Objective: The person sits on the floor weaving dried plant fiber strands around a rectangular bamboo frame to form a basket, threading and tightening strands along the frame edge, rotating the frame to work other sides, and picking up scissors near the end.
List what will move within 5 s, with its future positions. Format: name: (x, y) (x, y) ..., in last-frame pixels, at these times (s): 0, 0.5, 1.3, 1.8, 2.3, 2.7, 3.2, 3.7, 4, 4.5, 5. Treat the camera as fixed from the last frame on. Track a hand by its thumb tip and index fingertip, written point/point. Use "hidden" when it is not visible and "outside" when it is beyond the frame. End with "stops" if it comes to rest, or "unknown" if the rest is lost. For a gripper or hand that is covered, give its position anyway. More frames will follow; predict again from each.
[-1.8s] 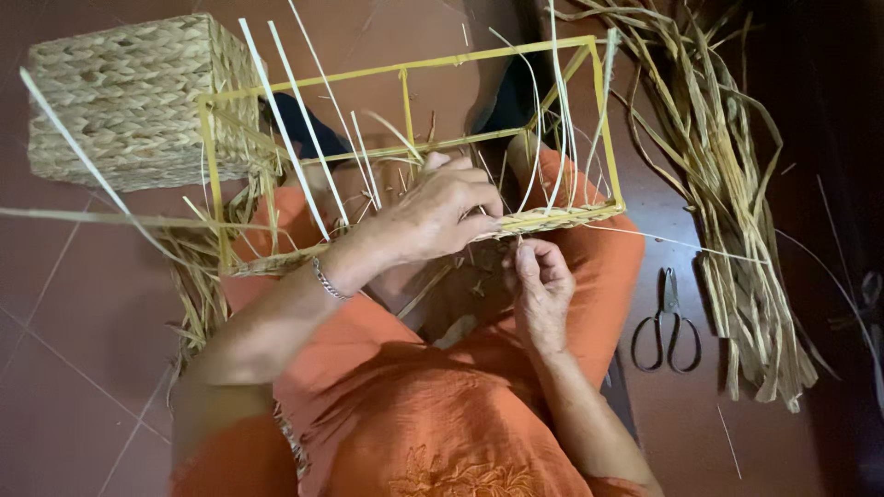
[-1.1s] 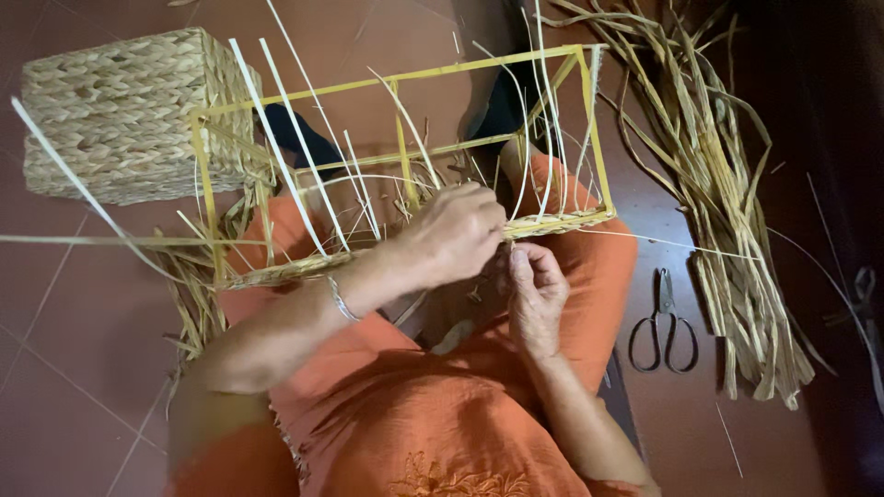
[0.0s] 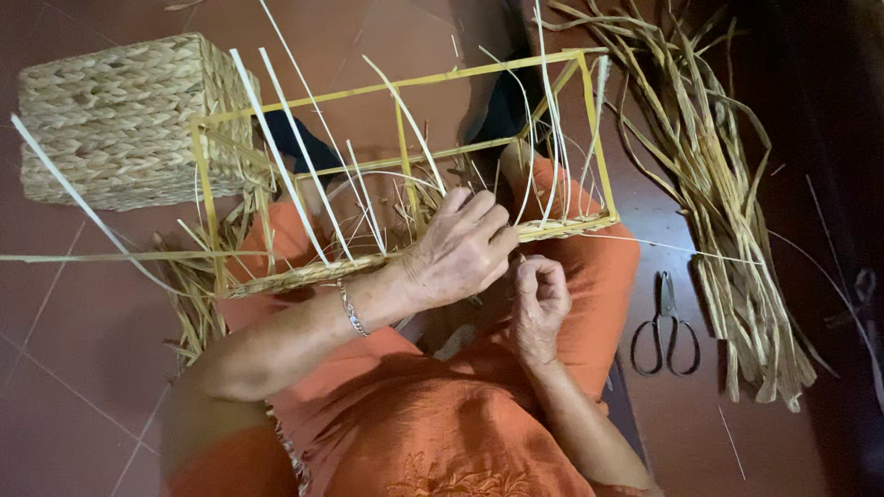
yellow rectangular basket frame: (409, 168) (409, 172) (411, 183) (400, 186) (394, 186) (392, 189) (393, 192) (397, 205) (404, 203) (402, 203) (409, 207)
dried fiber weaving strand: (521, 255) (503, 248) (507, 256) (494, 254) (490, 255) (488, 261) (500, 301) (553, 340) (577, 338) (576, 324) (534, 316)
left hand: (499, 253)/(494, 246) (495, 241)/(496, 237) (499, 256)/(501, 248) (483, 254)/(491, 248) (486, 237)/(485, 241) (486, 251)/(491, 244) (494, 271)/(496, 234) (500, 273)/(496, 269) (502, 272)/(501, 268) (504, 272)/(498, 267) (516, 275)/(495, 229)
right hand: (525, 268)/(524, 270) (508, 255)/(508, 258) (509, 262)/(504, 263) (498, 260)/(490, 266) (496, 261)/(488, 271) (497, 262)/(489, 270) (501, 277)/(494, 275) (566, 338)/(554, 328) (634, 357)/(624, 353) (626, 349)/(610, 321) (546, 333)/(541, 351)

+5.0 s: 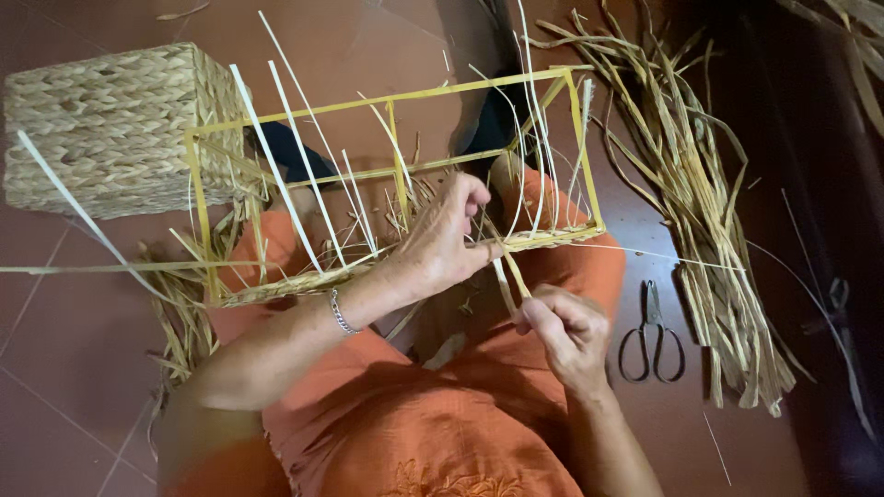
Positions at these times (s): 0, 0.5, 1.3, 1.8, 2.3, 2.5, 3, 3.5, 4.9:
dried fiber weaving strand: (522, 287) (501, 273) (477, 210) (500, 226) (517, 218) (546, 256) (508, 252) (504, 270) (556, 268)
left hand: (504, 249)/(483, 202) (487, 237)/(484, 228) (512, 191)/(510, 186) (531, 201)/(529, 206) (514, 232)/(519, 219) (520, 231)/(523, 221) (508, 238)/(510, 233) (499, 248)/(515, 234) (478, 262)/(491, 245)
right hand: (534, 303)/(529, 323) (537, 248)/(523, 264) (522, 246)/(530, 247) (526, 245)/(533, 247) (528, 245)/(537, 247) (524, 244)/(537, 245) (520, 251)/(536, 251) (505, 254)/(523, 259) (609, 294)/(620, 284)

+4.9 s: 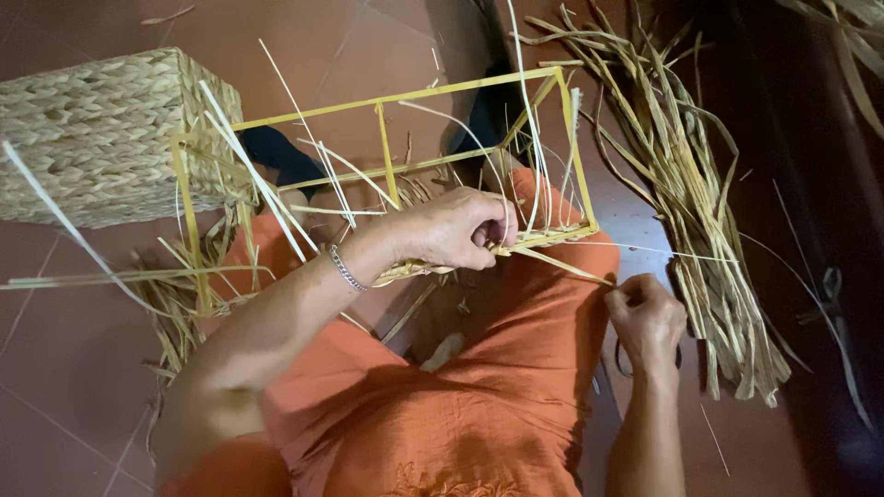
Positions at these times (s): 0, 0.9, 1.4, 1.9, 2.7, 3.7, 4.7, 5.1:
yellow rectangular basket frame: (391, 182) (403, 175) (402, 172) (394, 170) (402, 175) stops
dried fiber weaving strand: (564, 266) (549, 253) (605, 293) (590, 290) (547, 279) (548, 273) (535, 257) (534, 255)
left hand: (488, 263)/(502, 245) (508, 250)/(512, 239) (521, 226)/(511, 224) (511, 220)/(503, 222) (515, 237)/(511, 233) (529, 230)/(539, 211) (522, 225)/(530, 220) (519, 225)/(520, 220)
right hand: (619, 291)/(630, 281) (541, 255)/(552, 254) (514, 241)/(524, 240) (516, 237)/(526, 239) (561, 310)/(558, 294) (563, 262)/(565, 290) (537, 247)/(548, 245) (532, 239)/(546, 240)

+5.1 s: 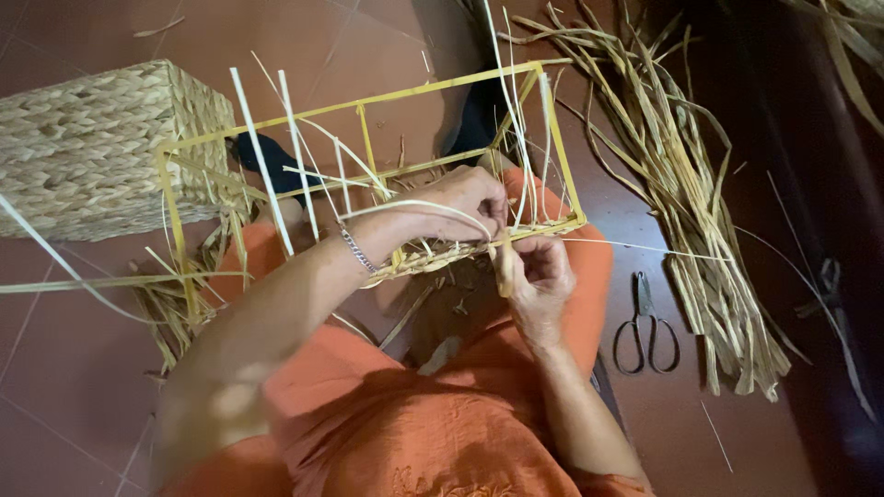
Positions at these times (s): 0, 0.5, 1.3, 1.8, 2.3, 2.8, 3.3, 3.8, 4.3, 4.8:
yellow rectangular basket frame: (374, 182) (369, 182) (367, 179) (359, 170) (349, 160) (356, 163) (367, 166) (373, 174) stops
dried fiber weaving strand: (504, 265) (488, 258) (494, 264) (480, 242) (524, 247) (525, 241) (518, 240) (530, 262) (553, 277) (518, 244)
left hand: (492, 234)/(493, 228) (489, 235)/(486, 234) (488, 232)/(483, 218) (488, 223)/(480, 219) (460, 219)/(480, 220) (475, 238)/(483, 220) (488, 238)/(487, 218) (492, 250)/(489, 230) (500, 209)/(525, 192) (491, 228)/(510, 207)
right hand: (505, 247)/(519, 247) (496, 252)/(505, 249) (495, 246)/(504, 240) (491, 243)/(503, 246) (571, 278)/(571, 274) (558, 287)/(583, 247) (522, 247)/(533, 251) (561, 287)/(560, 279) (565, 292)/(561, 303) (525, 254)/(530, 278)

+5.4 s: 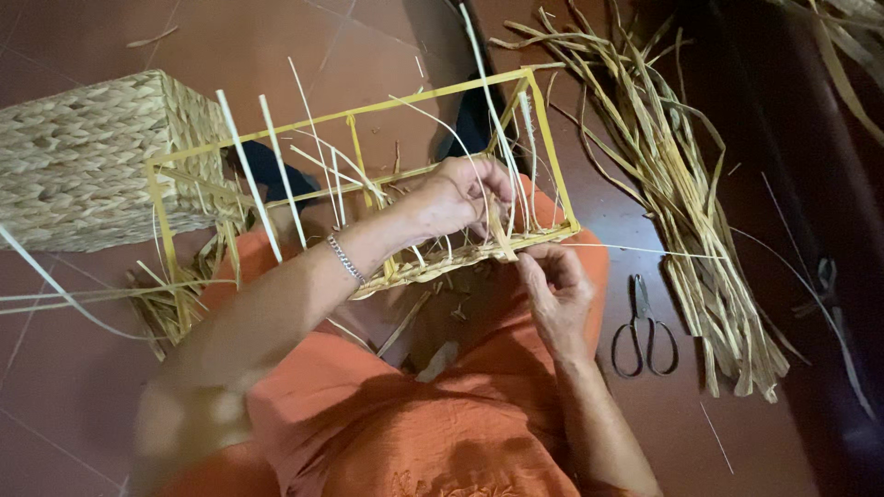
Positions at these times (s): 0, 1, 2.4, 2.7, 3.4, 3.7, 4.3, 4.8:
dried fiber weaving strand: (499, 232) (535, 240) (553, 260) (542, 251) (536, 253) (524, 268) (533, 269) (528, 250)
left hand: (491, 210)/(505, 203) (519, 231)/(514, 217) (486, 246)/(506, 241) (498, 270)/(508, 240) (517, 240)/(503, 243) (508, 233)/(506, 232) (498, 209)/(518, 205) (507, 201)/(514, 190)
right hand: (526, 260)/(530, 255) (530, 241)/(544, 242) (588, 274)/(591, 276) (559, 270)/(572, 245) (542, 260)/(556, 263) (537, 294)/(540, 287) (541, 291)/(544, 296) (552, 253)/(549, 268)

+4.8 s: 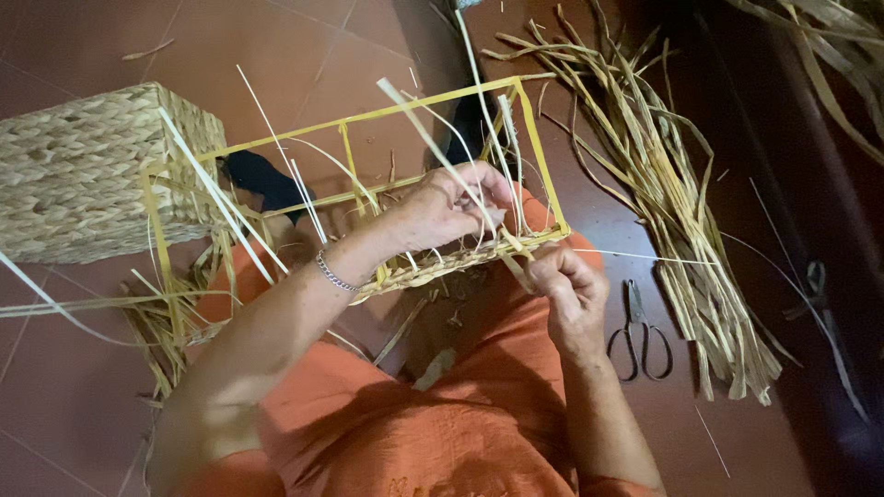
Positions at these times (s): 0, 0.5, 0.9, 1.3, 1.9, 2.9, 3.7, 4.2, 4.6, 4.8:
dried fiber weaving strand: (518, 265) (515, 263) (515, 264) (509, 241) (510, 252) (519, 255) (522, 259) (523, 279) (524, 276) (528, 270)
left hand: (496, 218)/(503, 207) (494, 237)/(497, 203) (497, 246)/(510, 202) (496, 227)/(503, 225) (501, 247)/(505, 236) (510, 250)/(506, 236) (522, 250)/(528, 244) (499, 253)/(512, 249) (503, 247)/(529, 236) (462, 232)/(482, 227)
right hand: (542, 269)/(539, 284) (531, 251)/(533, 274) (538, 257)/(538, 277) (524, 238)/(520, 258) (515, 269)/(523, 263) (509, 267)/(524, 255) (517, 270)/(525, 264) (531, 303)/(539, 302) (541, 288)/(535, 281) (536, 287)/(536, 292)

